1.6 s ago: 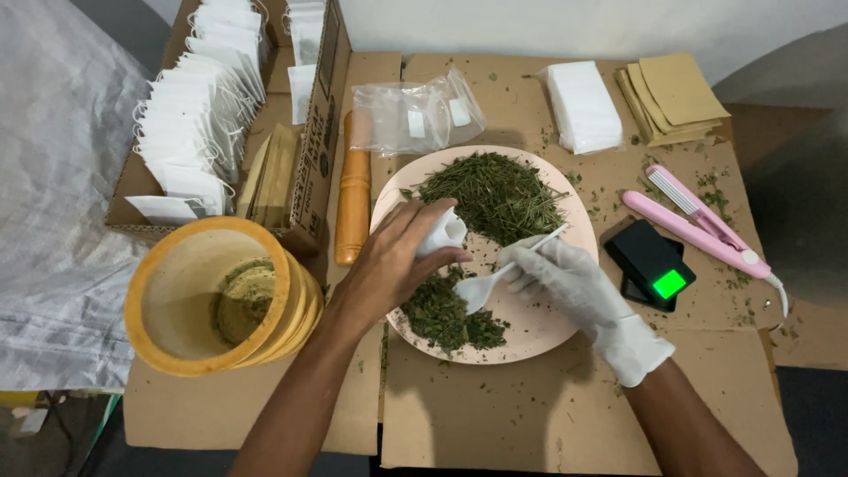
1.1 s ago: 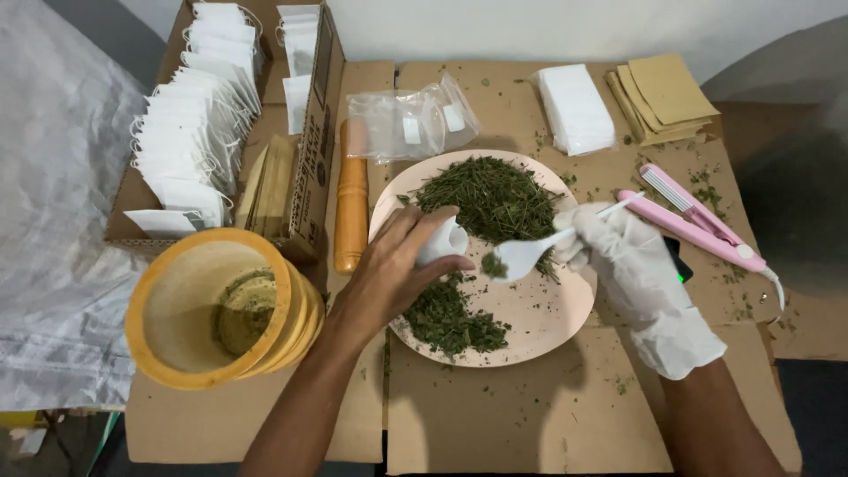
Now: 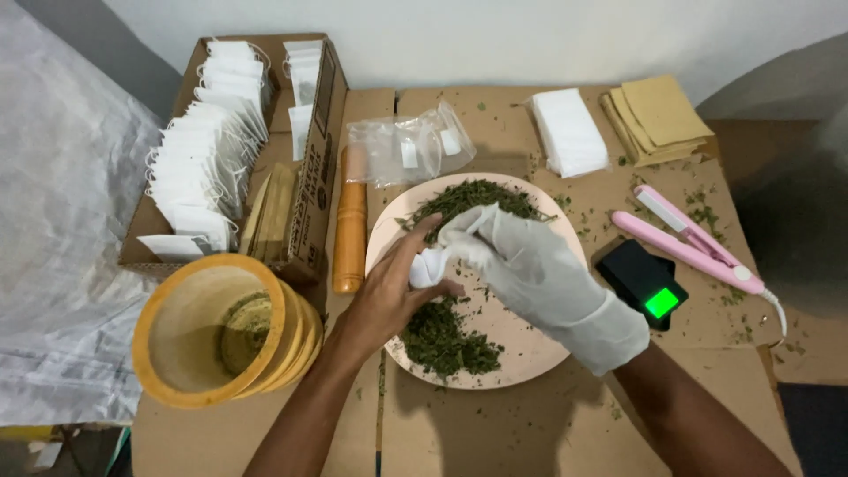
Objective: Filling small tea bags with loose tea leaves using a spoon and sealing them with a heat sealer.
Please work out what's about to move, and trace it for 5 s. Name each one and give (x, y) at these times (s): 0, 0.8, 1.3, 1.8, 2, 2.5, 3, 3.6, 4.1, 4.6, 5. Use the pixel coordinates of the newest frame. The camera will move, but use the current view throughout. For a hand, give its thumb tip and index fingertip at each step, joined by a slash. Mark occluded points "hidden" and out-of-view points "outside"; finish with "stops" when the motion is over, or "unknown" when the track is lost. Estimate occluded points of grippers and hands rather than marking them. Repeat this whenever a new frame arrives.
white plastic spoon: (448, 252) (494, 213) (506, 253) (495, 287) (496, 285) (505, 285) (529, 239) (471, 234) (472, 253) (541, 253) (532, 307)
white drawstring tea bag: (425, 269) (421, 262) (401, 249) (405, 252) (406, 251) (417, 256) (431, 270) (435, 270) (435, 272) (423, 263) (425, 267)
left hand: (460, 293)/(438, 219) (432, 256)/(425, 206) (434, 254)/(402, 199) (444, 263)/(404, 201) (441, 258)/(421, 225) (446, 276)/(431, 238) (453, 296)/(445, 257) (459, 305)/(452, 256) (461, 296)/(449, 245) (455, 289)/(431, 239) (457, 297)/(435, 241)
right hand: (471, 242)/(448, 239) (513, 209)/(502, 202) (513, 244)/(510, 248) (511, 268)/(500, 277) (516, 270)/(501, 268) (523, 258)/(514, 271) (554, 214)/(541, 222) (474, 219)/(465, 217) (484, 244)/(503, 260) (545, 226)/(546, 233) (527, 274)/(533, 295)

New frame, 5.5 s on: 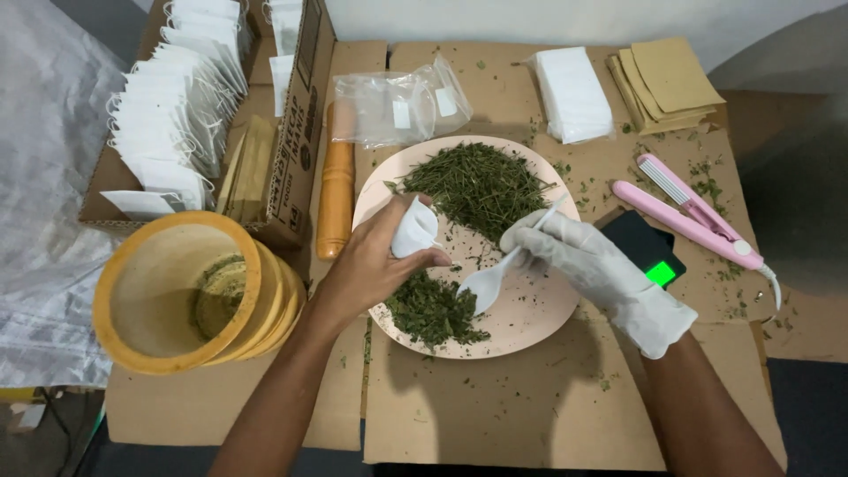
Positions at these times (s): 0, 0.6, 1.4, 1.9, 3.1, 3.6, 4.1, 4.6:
white plastic spoon: (504, 265) (542, 217) (514, 218) (488, 293) (497, 288) stops
white drawstring tea bag: (415, 231) (424, 247) (422, 239) (420, 230) (469, 232) (474, 230) (492, 232) (485, 228)
left hand: (446, 266)/(425, 207) (451, 278)/(442, 221) (448, 270)/(438, 224) (454, 254)/(423, 200) (448, 247)/(446, 240) (446, 244)/(446, 236) (448, 238)/(452, 219) (449, 250)/(451, 229)
right hand: (520, 233)/(506, 247) (572, 184)/(550, 196) (537, 201)/(525, 202) (547, 290)/(538, 276) (449, 247)/(456, 223) (468, 252)/(476, 237) stops

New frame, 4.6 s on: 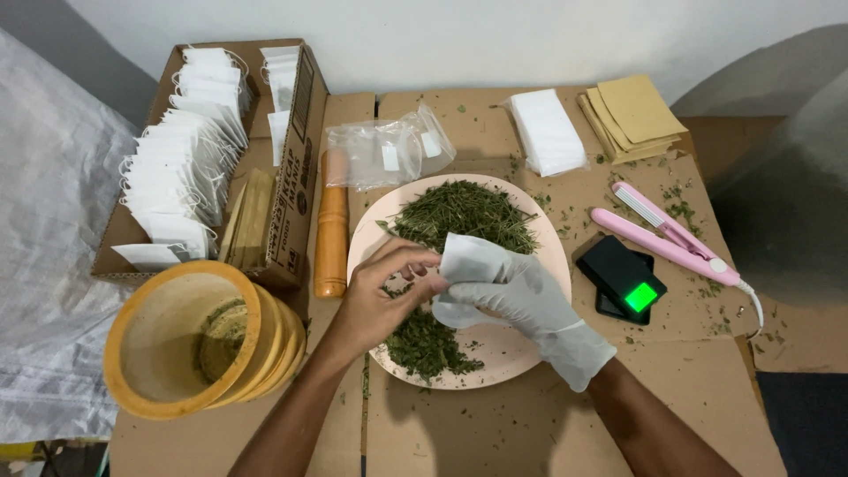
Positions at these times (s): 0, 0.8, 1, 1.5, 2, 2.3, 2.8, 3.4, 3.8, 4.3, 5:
white drawstring tea bag: (472, 261) (459, 279) (461, 275) (457, 284) (443, 282) (440, 279) (435, 278) (460, 276) (459, 267) (461, 272) (631, 252)
left hand: (438, 284)/(438, 264) (435, 277)/(435, 280) (435, 277)/(436, 280) (436, 284)/(442, 274) (433, 278)/(434, 274) (429, 274)/(437, 273) (423, 276)/(421, 281) (433, 275)/(439, 260) (438, 283)/(435, 281) (445, 300)/(441, 294) (441, 282)/(440, 286)
right hand: (457, 283)/(465, 270) (456, 280)/(462, 266) (441, 288)/(447, 272) (454, 280)/(465, 273) (460, 280)/(461, 267) (462, 275)/(463, 266) (447, 294)/(452, 274) (449, 291)/(455, 274) (452, 282)/(459, 267) (464, 268)/(474, 253) (626, 230)/(644, 221)

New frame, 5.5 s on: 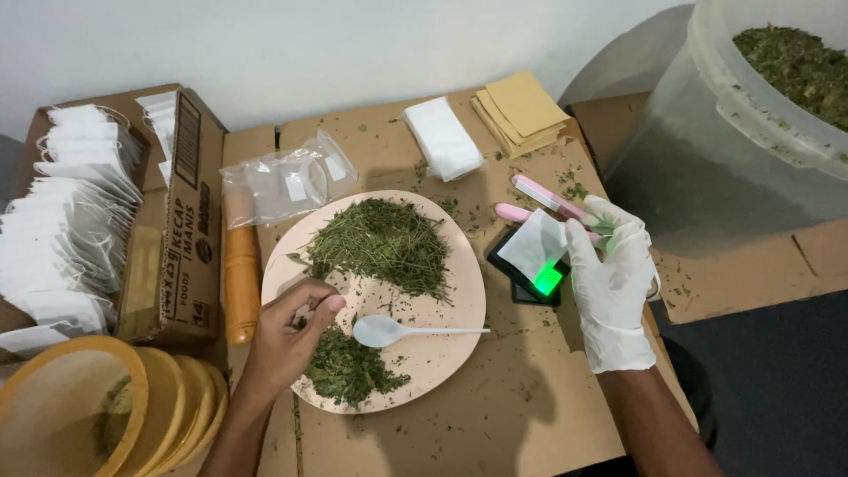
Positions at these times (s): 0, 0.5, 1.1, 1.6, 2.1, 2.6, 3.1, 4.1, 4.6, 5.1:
white drawstring tea bag: (533, 244) (533, 244) (533, 244) (527, 242) (339, 259) (65, 235) (73, 244) (32, 274) (19, 321) (85, 316)
left hand: (338, 297)/(340, 309) (341, 301)/(343, 286) (336, 299)/(336, 283) (333, 294)/(337, 282) (335, 271)/(322, 259) (62, 252)/(51, 233) (93, 297)/(88, 288) (47, 339)/(55, 304) (49, 308)/(61, 296) (44, 340)/(38, 308)
right hand: (570, 222)/(595, 201) (464, 308)/(473, 299) (507, 260)/(506, 249) (551, 223)/(544, 227) (349, 233)/(343, 216) (70, 208)/(61, 190) (101, 226)/(91, 218) (80, 245)/(55, 241) (44, 305)/(32, 295) (118, 299)/(118, 281)

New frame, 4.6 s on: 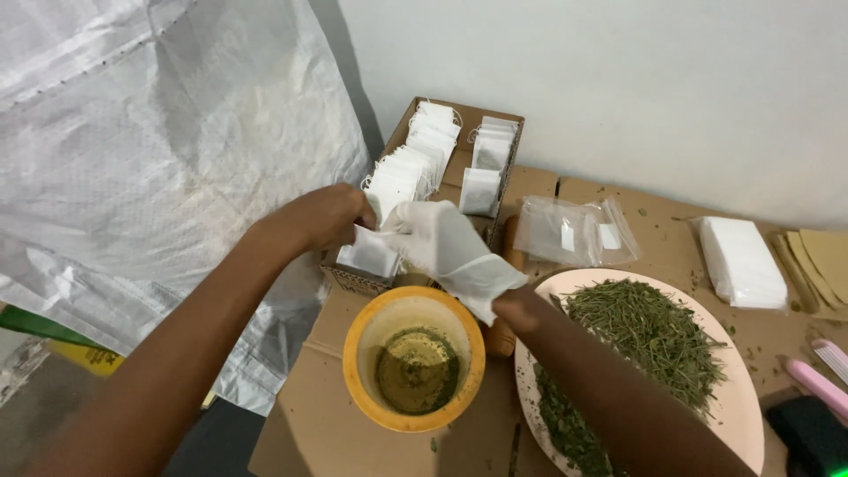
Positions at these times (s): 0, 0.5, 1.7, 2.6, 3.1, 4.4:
left hand: (356, 243)/(365, 237) (352, 267)/(359, 241) (616, 300)/(625, 269) (730, 301)/(730, 280) (737, 288)/(739, 277) (735, 286)/(756, 278)
right hand: (386, 246)/(383, 235) (373, 254)/(375, 239) (663, 297)/(668, 280) (740, 302)/(732, 293) (755, 318)/(752, 308) (756, 290)/(758, 282)

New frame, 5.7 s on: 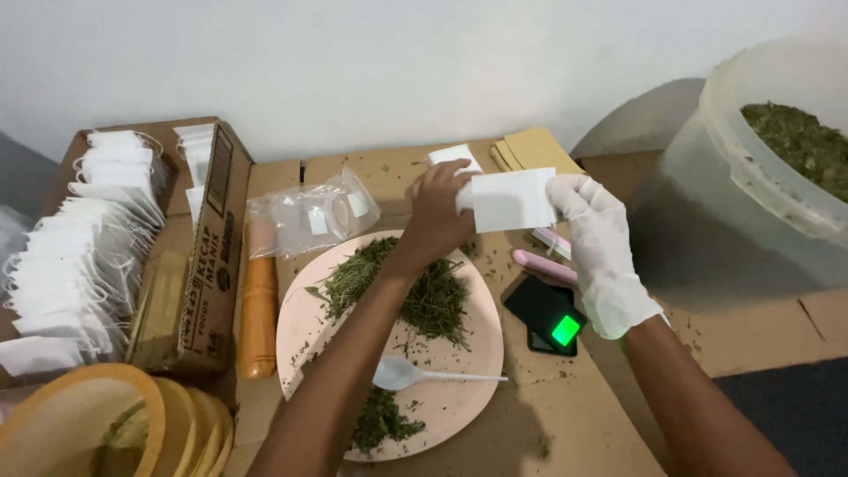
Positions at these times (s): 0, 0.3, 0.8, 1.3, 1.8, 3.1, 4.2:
white drawstring tea bag: (511, 200) (466, 268) (436, 325) (434, 331) (440, 330) stops
left hand: (469, 211)/(478, 178) (480, 280)/(454, 236) (456, 328)/(448, 307) (442, 310)/(443, 307) (448, 309)/(448, 307) stops
right hand: (534, 190)/(529, 196) (499, 266)/(501, 261) (466, 306)/(459, 306) (469, 309)/(462, 314) (462, 318)/(461, 310) stops

